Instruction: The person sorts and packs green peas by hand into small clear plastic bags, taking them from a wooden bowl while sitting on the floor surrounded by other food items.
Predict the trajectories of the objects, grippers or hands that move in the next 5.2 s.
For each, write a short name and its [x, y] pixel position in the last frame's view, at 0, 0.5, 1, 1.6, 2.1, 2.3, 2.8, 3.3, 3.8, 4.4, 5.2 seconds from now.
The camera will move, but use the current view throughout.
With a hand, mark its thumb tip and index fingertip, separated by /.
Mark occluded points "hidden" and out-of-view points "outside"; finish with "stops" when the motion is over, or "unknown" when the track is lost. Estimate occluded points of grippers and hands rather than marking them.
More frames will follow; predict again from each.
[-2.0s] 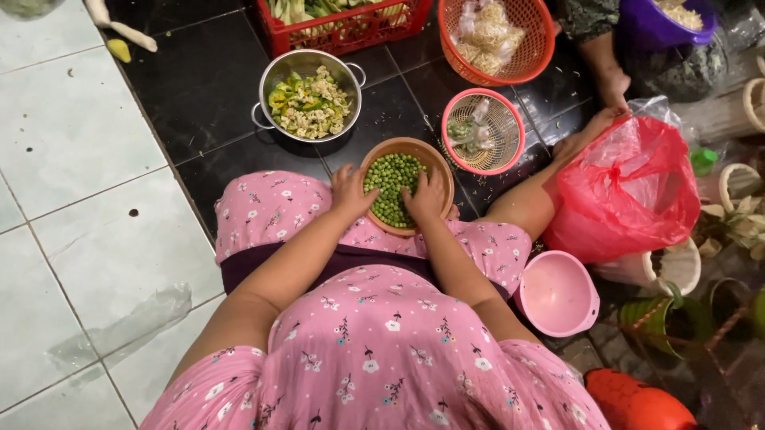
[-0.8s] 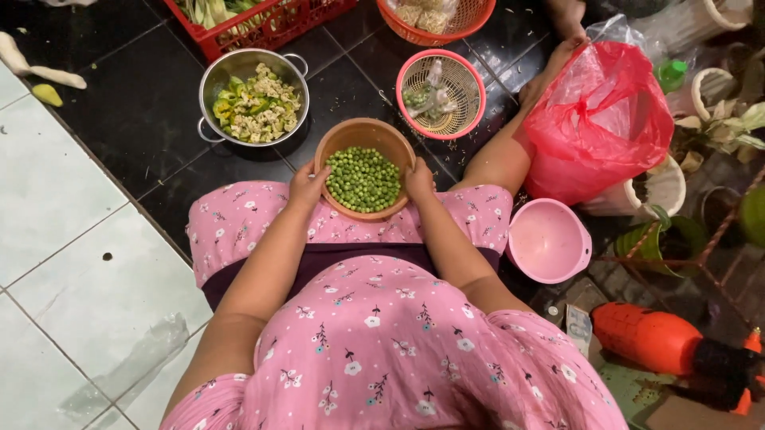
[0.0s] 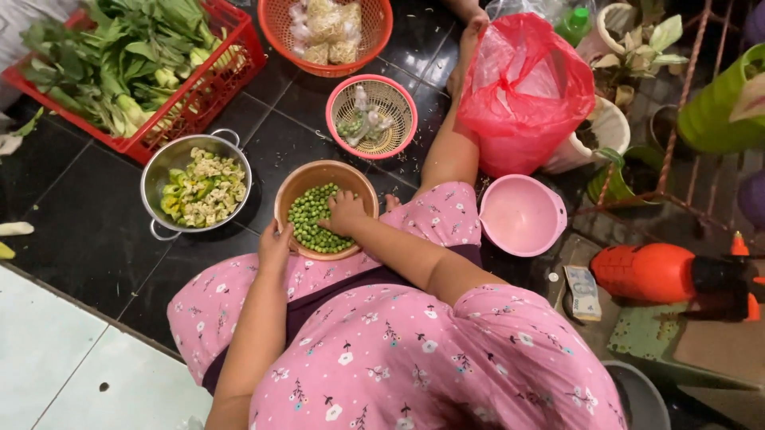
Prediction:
bundle of clear plastic bags: hidden hidden hidden hidden hidden hidden [407, 59] [407, 59] [407, 59] [387, 71] [159, 253]
left hand: [297, 222]/[280, 220] [304, 220]/[284, 215] [295, 221]/[285, 213] [307, 221]/[295, 215] [307, 223]/[294, 216] [307, 225]/[295, 218] [311, 226]/[299, 218] [299, 235]/[296, 228] [298, 240]/[296, 234] [299, 240]/[298, 233] [185, 235]/[196, 202]
right hand: [316, 221]/[332, 198] [316, 234]/[333, 212] [322, 229]/[325, 218] [323, 226]/[326, 217] [335, 196]/[337, 188] [350, 151]/[349, 143] [398, 63]/[401, 61] [519, 51]/[517, 49] [426, 57]/[454, 36] [399, 83]/[399, 73] [282, 243]/[269, 232]

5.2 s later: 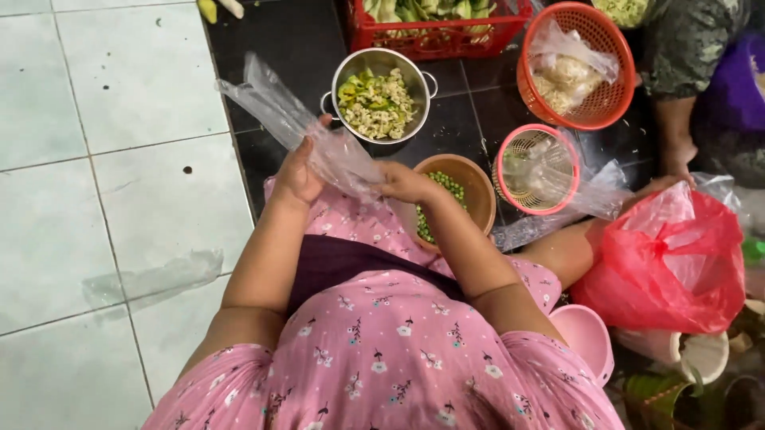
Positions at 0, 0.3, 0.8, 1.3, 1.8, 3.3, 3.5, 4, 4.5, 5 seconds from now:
bundle of clear plastic bags: [308, 137] [229, 149] [300, 161] [299, 156] [308, 155] [400, 165] [393, 166] [422, 176] [389, 168] [398, 178]
loose bunch of clear plastic bags: [580, 201] [580, 201] [580, 201] [580, 201] [604, 124] [549, 147] stops
left hand: [307, 137]/[327, 116] [264, 150]/[247, 137] [327, 183]/[327, 173] [314, 172]/[319, 167] [322, 172]/[326, 168] [380, 178]/[388, 172] [337, 197]/[380, 168] [387, 215]/[416, 191] [392, 191]/[397, 181] [382, 204]/[373, 184]
right hand: [369, 194]/[362, 178] [350, 151]/[356, 127] [388, 152]/[407, 108] [522, 158]/[554, 194] [538, 138]/[554, 147] [438, 148]/[435, 135] [413, 137]/[412, 127] [442, 139]/[443, 129] [493, 167]/[488, 151] [445, 158]/[429, 136]

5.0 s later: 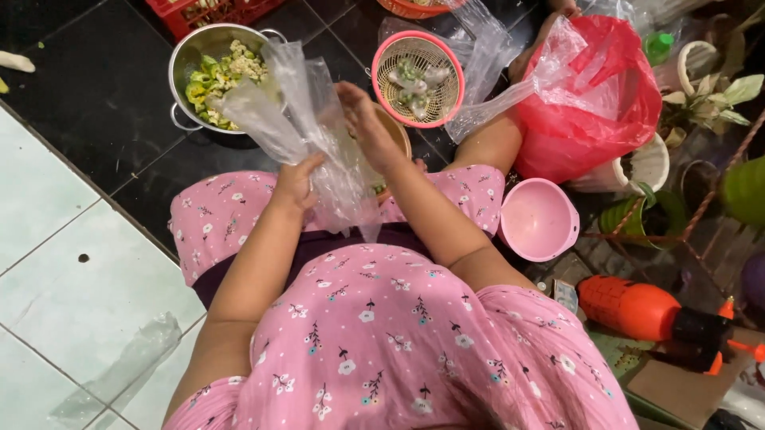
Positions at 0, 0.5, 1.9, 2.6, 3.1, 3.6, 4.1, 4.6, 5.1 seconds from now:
bundle of clear plastic bags: [308, 137] [310, 143] [296, 139] [293, 116] [323, 128] [317, 109] [310, 111] [306, 120] [302, 135]
loose bunch of clear plastic bags: [480, 54] [480, 54] [480, 54] [480, 54] [480, 54] [473, 11] [486, 28] outside [487, 21]
left hand: [321, 166]/[307, 146] [334, 170]/[323, 150] [300, 129]/[311, 118] [333, 151]/[319, 132] [317, 132]/[347, 130] [319, 118]/[331, 105] [315, 120]/[327, 108] [312, 129]/[321, 116] [298, 144]/[323, 140]
right hand: [364, 98]/[343, 78] [356, 174]/[357, 166] [387, 144]/[387, 121] [325, 154]/[326, 131] [488, 83]/[495, 94] [471, 48]/[494, 6] [469, 50]/[505, 58] [473, 41]/[477, 19] [495, 56]/[497, 59]

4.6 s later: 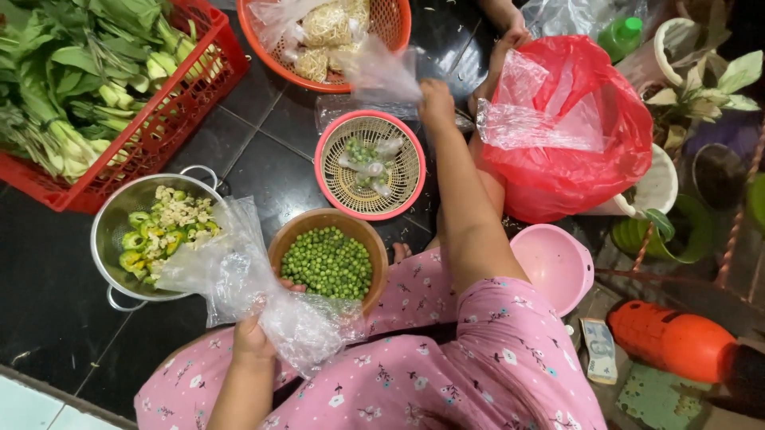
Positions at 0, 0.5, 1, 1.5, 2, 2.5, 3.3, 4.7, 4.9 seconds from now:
bundle of clear plastic bags: [257, 287] [261, 287] [260, 245] [215, 309] [232, 264] [196, 289] [110, 348] [122, 371] [122, 371]
loose bunch of clear plastic bags: [388, 78] [431, 87] [416, 185] [214, 336] hidden hidden hidden hidden hidden
long clear plastic bag: [281, 21] [281, 21] [281, 21] [281, 21] [281, 21] [281, 21] [281, 21] [289, 20] [279, 1]
left hand: [266, 298]/[274, 272] [259, 303]/[287, 282] [256, 258]/[271, 246] [198, 320]/[228, 281] [272, 294]/[253, 260] [250, 282]/[241, 267] [115, 347]/[61, 358] [214, 278]/[199, 264] [218, 286]/[209, 267]
right hand: [422, 105]/[420, 83] [451, 114]/[454, 114] [384, 228]/[353, 190] [287, 331]/[252, 294] [277, 302]/[279, 275] [253, 334]/[245, 288] [312, 288]/[299, 254] [265, 44]/outside [248, 27]/outside

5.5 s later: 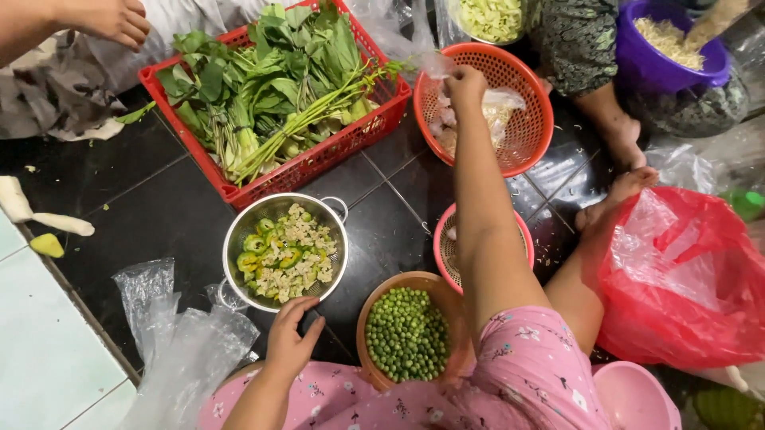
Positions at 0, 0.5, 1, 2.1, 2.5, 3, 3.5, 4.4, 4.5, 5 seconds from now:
bundle of clear plastic bags: [179, 356] [179, 356] [179, 356] [179, 356] [179, 356] [179, 356] [179, 356] [164, 335] [161, 338] [144, 355]
long clear plastic bag: [418, 62] [505, 128] [352, 405] [320, 286] [318, 355] outside outside hidden hidden hidden
narrow clear plastic bag: hidden hidden [411, 62] [422, 41] [387, 279] [433, 359] [224, 372] hidden hidden hidden
left hand: [321, 322]/[318, 301] [336, 310]/[330, 293] [312, 322]/[357, 261] [334, 283]/[347, 270] [304, 282]/[347, 261] [366, 300]/[391, 308] [243, 356]/[228, 329] [221, 349]/[176, 320] [210, 332]/[160, 318] [215, 318]/[147, 308]
right hand: [449, 83]/[447, 74] [534, 139]/[542, 131] [395, 351]/[402, 338] [439, 66]/[436, 49] [399, 351]/[385, 331] outside outside [426, 405]/[413, 390] [425, 411]/[412, 396] [428, 395]/[416, 379]

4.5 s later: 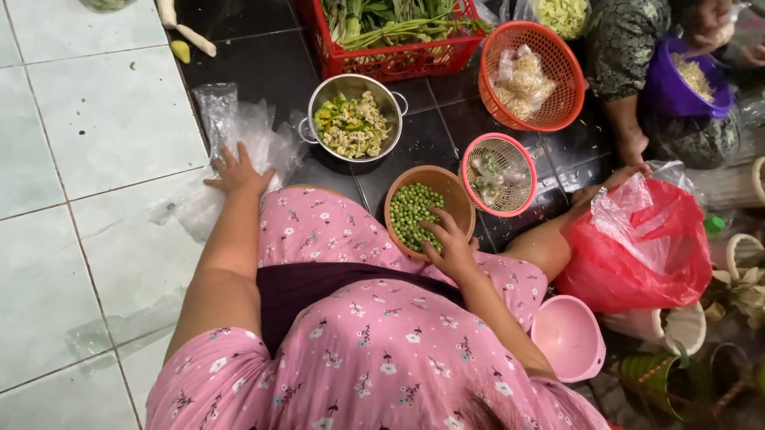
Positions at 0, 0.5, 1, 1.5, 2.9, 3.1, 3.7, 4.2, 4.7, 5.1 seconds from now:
bundle of clear plastic bags: [233, 161] [229, 152] [223, 159] [247, 149] [247, 174] stops
left hand: [271, 168]/[239, 144] [286, 146]/[243, 121] [261, 154]/[218, 132] [302, 159]/[265, 126] [375, 187]/[361, 154] [388, 216]/[385, 187] [377, 194]/[373, 176] [286, 142]/[283, 138] [331, 190]/[312, 179] [333, 185]/[318, 187]
right hand: [423, 245]/[419, 226] [426, 246]/[421, 230] [426, 250]/[420, 233] [427, 251]/[424, 235] [491, 248]/[504, 239] [477, 244]/[489, 231] [480, 239]/[488, 230] [481, 239]/[487, 232] [479, 246]/[483, 240] [479, 245]/[482, 238]

